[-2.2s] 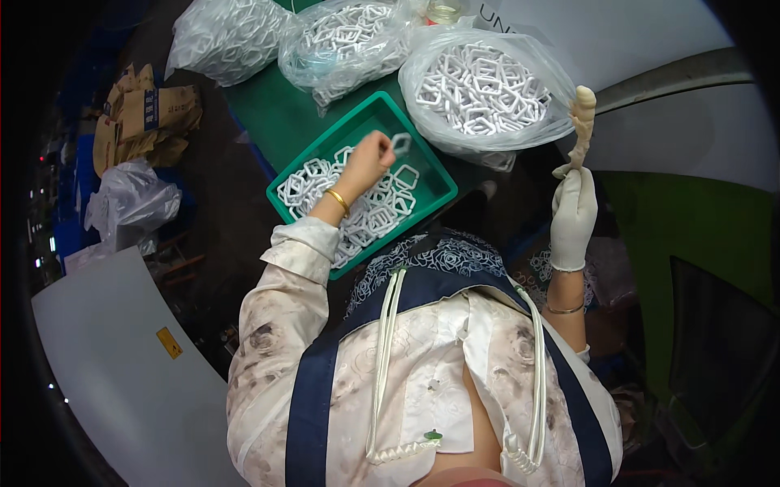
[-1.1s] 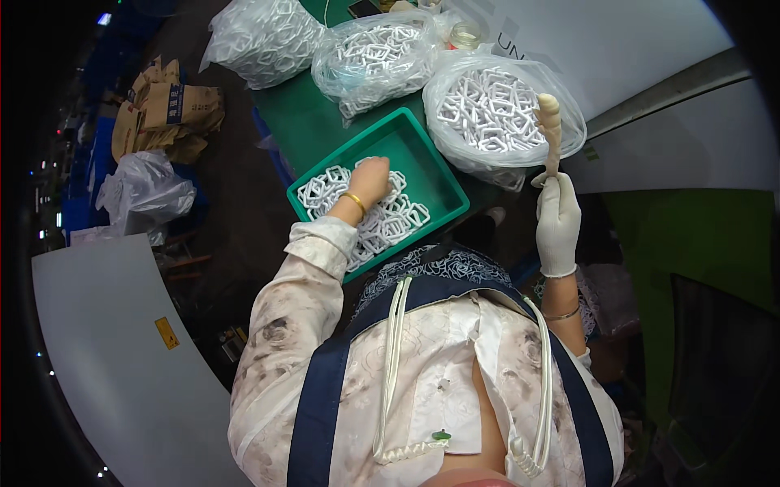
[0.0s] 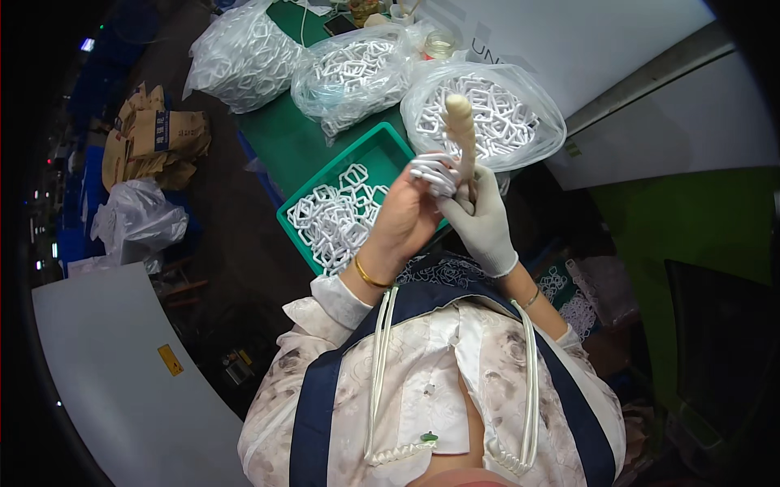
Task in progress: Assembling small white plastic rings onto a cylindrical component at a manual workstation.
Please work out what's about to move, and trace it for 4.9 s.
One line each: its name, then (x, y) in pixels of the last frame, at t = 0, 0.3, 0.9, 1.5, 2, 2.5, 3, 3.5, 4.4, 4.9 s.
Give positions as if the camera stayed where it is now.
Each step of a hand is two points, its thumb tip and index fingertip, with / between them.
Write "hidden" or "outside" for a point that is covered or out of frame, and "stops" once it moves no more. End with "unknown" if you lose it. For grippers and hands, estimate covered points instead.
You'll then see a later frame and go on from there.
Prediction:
cream cloth-wrapped stick: (464, 139) (472, 131) (447, 166) (511, 122) (488, 129) (470, 147) (487, 137) (470, 134) (455, 145) (426, 198)
bunch of white plastic rings: (434, 174) (443, 178) (414, 161) (437, 174) (450, 170) (432, 169) (432, 162) (425, 162) (407, 159) (409, 142)
left hand: (419, 161)/(436, 150) (438, 177)/(438, 151) (422, 145)/(444, 136) (446, 157)/(472, 141) (451, 170)/(468, 152) (434, 171)/(451, 141) (433, 161)/(451, 137) (424, 162)/(442, 139) (406, 151)/(429, 130) (398, 140)/(420, 117)
right hand: (443, 199)/(455, 173) (444, 192)/(457, 170) (471, 203)/(465, 198) (473, 174)/(484, 160) (462, 180)/(475, 173) (494, 188)/(485, 194) (495, 185)/(487, 191) (489, 177)/(484, 175) (476, 190)/(470, 196) (467, 222)/(474, 227)

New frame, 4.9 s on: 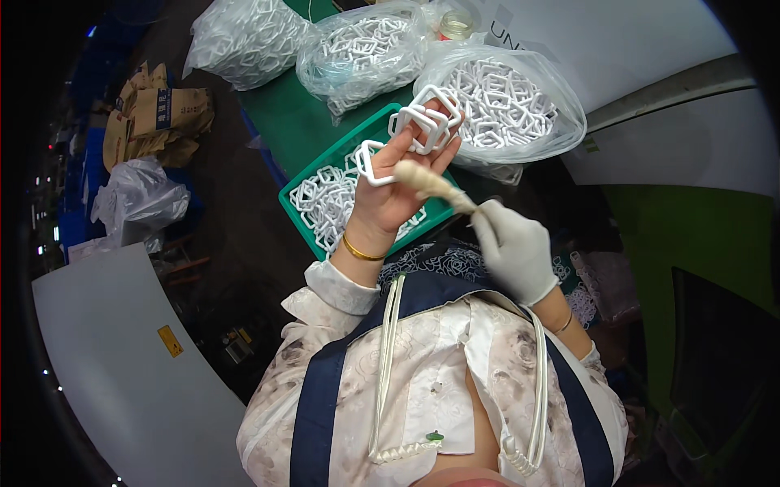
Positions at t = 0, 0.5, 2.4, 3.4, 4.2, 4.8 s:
cream cloth-wrapped stick: (436, 187) (419, 186) (583, 157) (563, 156) (504, 150) (490, 120)
bunch of white plastic rings: (420, 128) (451, 139) hidden hidden hidden hidden
bunch of white plastic rings: hidden hidden hidden (363, 165) (384, 175) (439, 170)
left hand: (409, 126)/(433, 101) (438, 139)/(457, 113) (407, 113)/(411, 102) (357, 165)/(360, 150) (378, 175)/(369, 168) (431, 172)/(436, 158)
right hand: (478, 216)/(485, 222) (465, 218)/(473, 222) (573, 199)/(558, 208) (559, 197)/(544, 207) (512, 195)/(502, 203) (463, 162)/(453, 167)

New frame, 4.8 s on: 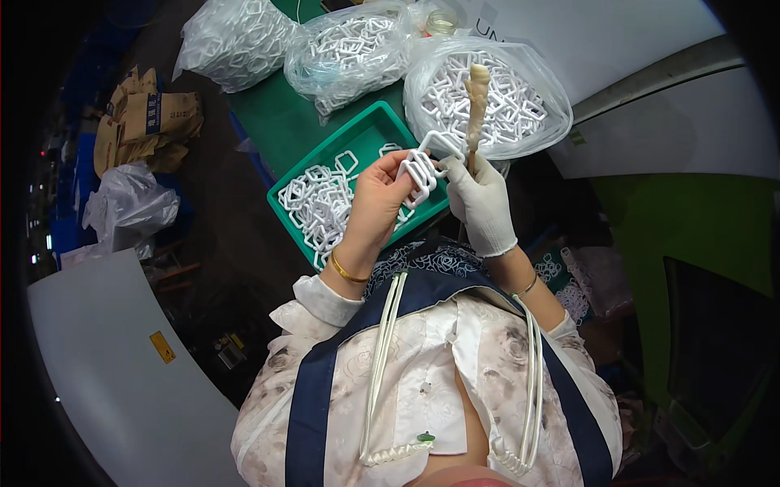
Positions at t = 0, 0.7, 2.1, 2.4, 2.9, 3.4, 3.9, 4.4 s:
cream cloth-wrapped stick: (477, 114) (475, 124) (468, 108) (440, 132) (464, 131) (466, 138) (453, 138) (420, 143)
bunch of white plastic rings: (427, 166) (405, 160) (421, 170) (406, 169) (388, 194) (398, 162) (404, 204) (407, 155)
left hand: (418, 168)/(424, 153) (401, 160)/(408, 148) (425, 174)/(431, 156) (402, 176)/(412, 153) (383, 191)/(388, 181) (385, 149)/(386, 140) (395, 195)/(400, 191) (398, 152)/(404, 133)
right hand: (450, 157)/(441, 163) (487, 172)/(481, 177) (459, 163)/(443, 162) (467, 174)/(466, 176) (485, 175)/(479, 180) (484, 178)/(480, 185) (477, 179)/(472, 184) (451, 186)/(446, 187)

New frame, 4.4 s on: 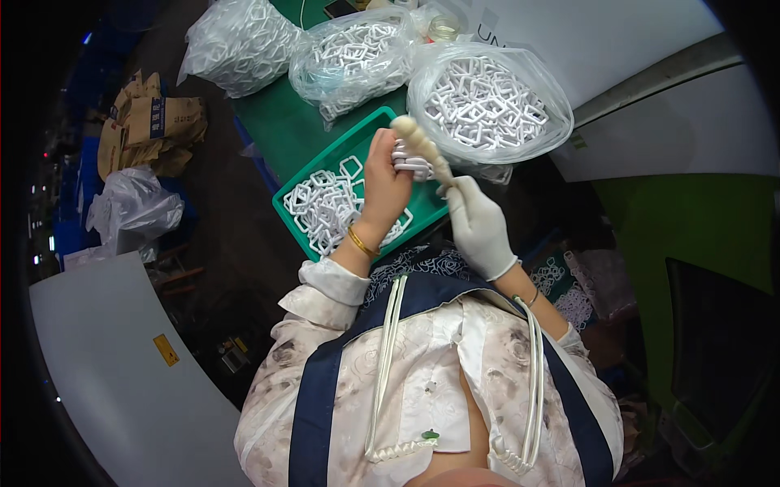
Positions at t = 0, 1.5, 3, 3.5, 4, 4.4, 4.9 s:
cream cloth-wrapped stick: (425, 149) (452, 149) (472, 132) (473, 119) (447, 145) (476, 135) (514, 112)
bunch of white plastic rings: (412, 159) (428, 151) (433, 160) (453, 173) (421, 167) (421, 167) (432, 166)
left hand: (403, 157)/(409, 139) (414, 139)/(420, 125) (423, 150)/(450, 132) (454, 162)/(444, 129) (431, 144)/(446, 132) (445, 158)/(469, 147) (443, 152)/(468, 130)
right hand: (455, 190)/(451, 191) (467, 199)/(457, 202) (446, 200)/(464, 167) (447, 190)/(464, 168) (474, 191)/(468, 187) (478, 183)/(477, 175) (472, 167)/(483, 153)

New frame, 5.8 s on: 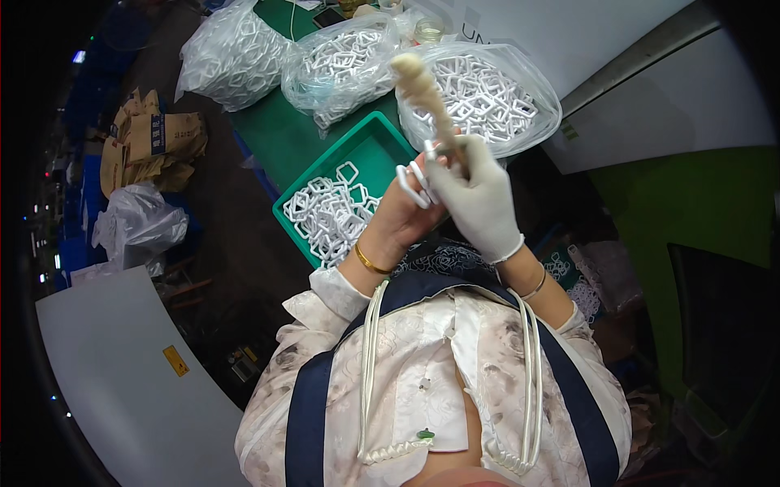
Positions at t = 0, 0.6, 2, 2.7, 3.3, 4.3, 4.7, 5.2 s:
cream cloth-wrapped stick: (430, 102) (464, 109) (592, 125) (576, 145) (563, 135) (545, 135) (540, 132) (534, 129)
bunch of white plastic rings: (419, 179) (423, 158) (430, 61) hidden hidden hidden hidden hidden
left hand: (436, 162)/(454, 143) (422, 153)/(440, 126) (420, 74)/(418, 29) (467, 106)/(469, 91) (488, 135)/(494, 109) (397, 197)/(391, 179) (345, 206)/(330, 193) (363, 181)/(358, 177)
right hand: (434, 162)/(445, 149) (455, 165)/(462, 155) (574, 169)/(556, 172) (562, 186)/(546, 190) (556, 177)/(539, 182) (541, 178)/(526, 184) unknown

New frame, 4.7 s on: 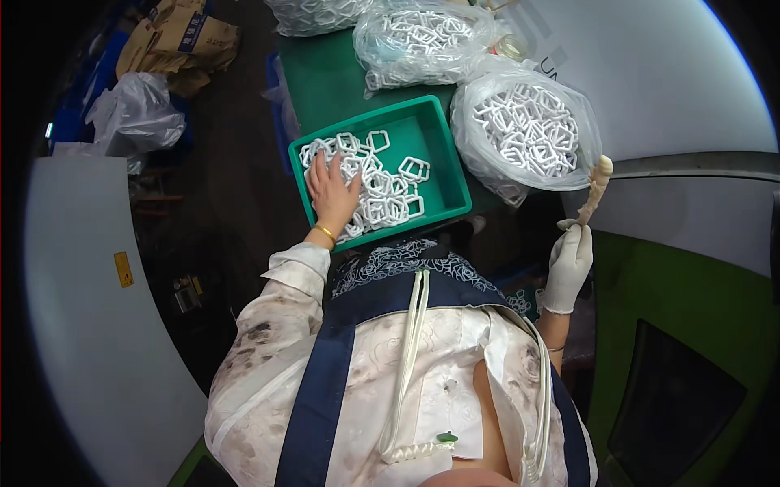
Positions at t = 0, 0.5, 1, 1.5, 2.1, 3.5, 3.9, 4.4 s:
cream cloth-wrapped stick: (588, 185) (586, 180) (583, 182) (579, 186) (572, 185) (527, 149) (558, 169) (544, 160)
bunch of white plastic rings: hidden hidden (376, 142) (389, 140) (404, 142) (497, 188) (498, 185) (482, 183)
left hand: (363, 173)/(354, 154) (390, 156)/(387, 150) (371, 150)/(372, 140) (380, 141)/(384, 133) (392, 151)/(397, 150) (491, 176)/(518, 160) (508, 177)/(520, 173) (506, 177)/(518, 178)

